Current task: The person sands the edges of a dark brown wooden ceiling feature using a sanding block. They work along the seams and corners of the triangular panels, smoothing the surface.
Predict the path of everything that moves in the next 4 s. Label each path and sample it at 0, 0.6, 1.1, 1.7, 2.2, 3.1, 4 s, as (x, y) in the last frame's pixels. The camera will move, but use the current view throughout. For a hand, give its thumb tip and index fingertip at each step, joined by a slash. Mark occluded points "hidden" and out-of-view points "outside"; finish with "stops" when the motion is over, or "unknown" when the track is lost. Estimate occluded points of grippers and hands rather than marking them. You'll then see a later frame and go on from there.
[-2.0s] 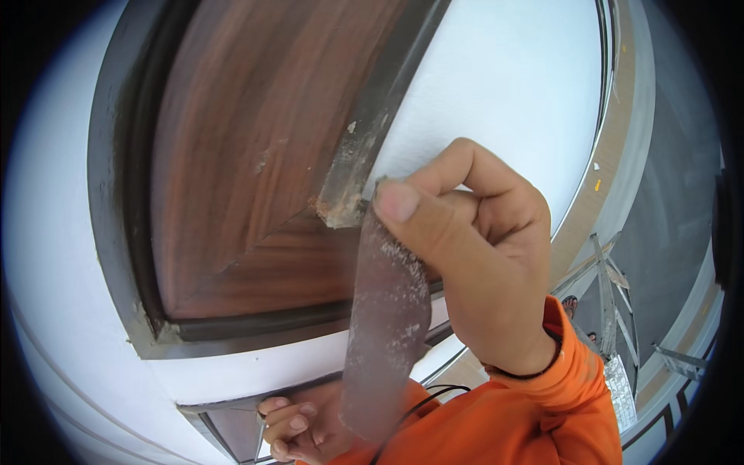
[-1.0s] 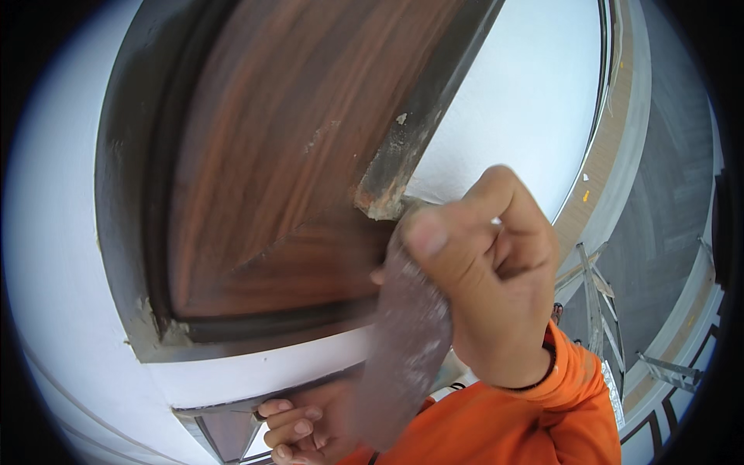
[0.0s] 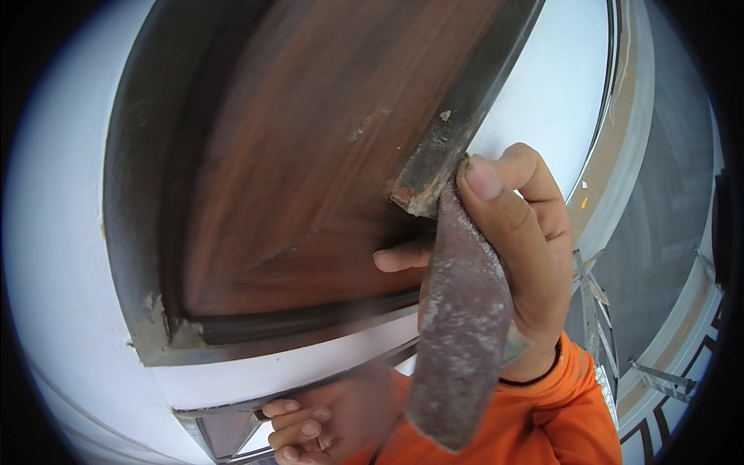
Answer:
reddish-brown sandpaper piece: (463, 312) (384, 376) (523, 226) (559, 179) (464, 234) (478, 234) (482, 232)
left hand: (302, 461)/(305, 429) (293, 459)/(305, 434) (296, 451)/(310, 426) (300, 461)/(304, 435) outside/(275, 450) outside/(286, 452) outside/(299, 449)
right hand: (468, 179)/(477, 206) (411, 279)/(432, 282) (505, 221)/(511, 173) (530, 174)/(564, 147) (425, 242)/(420, 234) (430, 226)/(426, 213) (428, 246)/(429, 223)

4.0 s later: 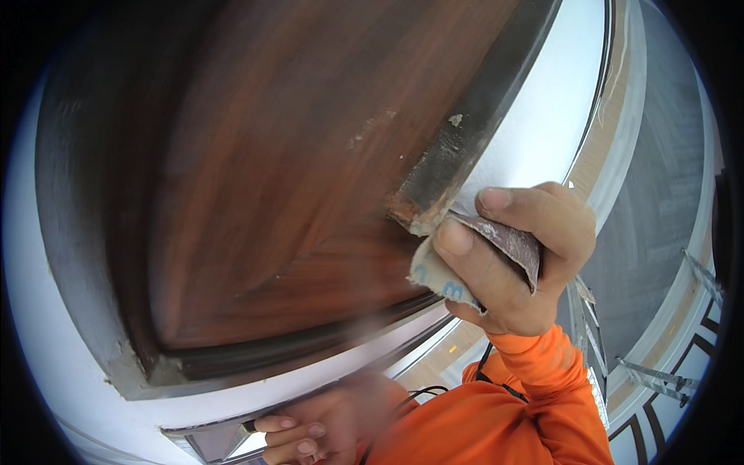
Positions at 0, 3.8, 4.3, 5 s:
reddish-brown sandpaper piece: (479, 246) (484, 230) (479, 262) (462, 299)
right hand: (419, 258)/(423, 238) (447, 250)/(451, 212) (453, 229)/(446, 194) (462, 239)/(445, 209)

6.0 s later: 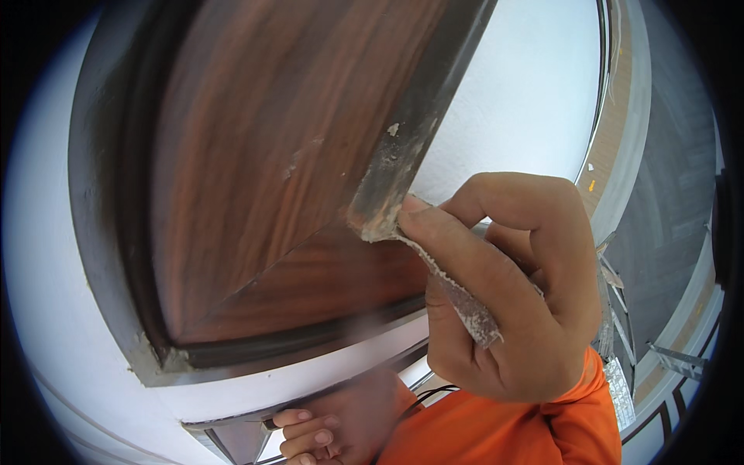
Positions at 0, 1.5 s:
reddish-brown sandpaper piece: (453, 288) (466, 280)

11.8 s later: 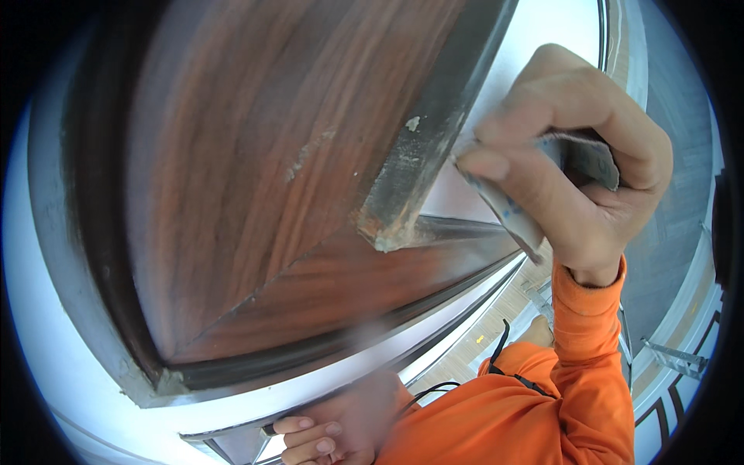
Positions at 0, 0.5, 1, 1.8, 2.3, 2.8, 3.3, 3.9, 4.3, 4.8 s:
reddish-brown sandpaper piece: (535, 180) (530, 223) (535, 213) (588, 186) (606, 305) (642, 335) (616, 321) (596, 323) (593, 324) (600, 327)
right hand: (478, 167)/(503, 149) (445, 215)/(473, 193) (460, 194)/(490, 182) (547, 149)/(572, 141) (621, 302)/(612, 309) (641, 341)/(649, 329) (610, 327)/(615, 307) (591, 321)/(592, 314) (590, 320)/(590, 313) (592, 325)/(592, 322)

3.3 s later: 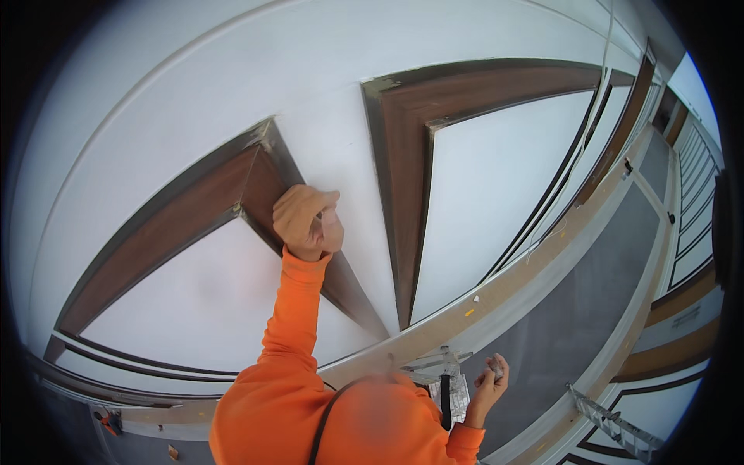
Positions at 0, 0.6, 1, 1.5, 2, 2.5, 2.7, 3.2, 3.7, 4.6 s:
reddish-brown sandpaper piece: (494, 367) (472, 374) (468, 375) (475, 376) (465, 229) (399, 107) (406, 110) (405, 102) (420, 110) (413, 108)
left hand: (332, 207)/(330, 196) (356, 170)/(363, 137) (345, 176)/(363, 154) (304, 202)/(316, 181) (236, 216)/(166, 181) (253, 187)/(156, 164) (263, 188)/(162, 157) (268, 190)/(160, 156) unknown
right hand: (488, 371)/(496, 357) (469, 370)/(470, 366) (466, 370)/(467, 366) (469, 371)/(469, 371) (455, 227)/(455, 207) (376, 113)/(372, 78) (385, 115)/(381, 82) (384, 102)/(382, 78) (401, 113)/(398, 86) (388, 95)/(396, 78)

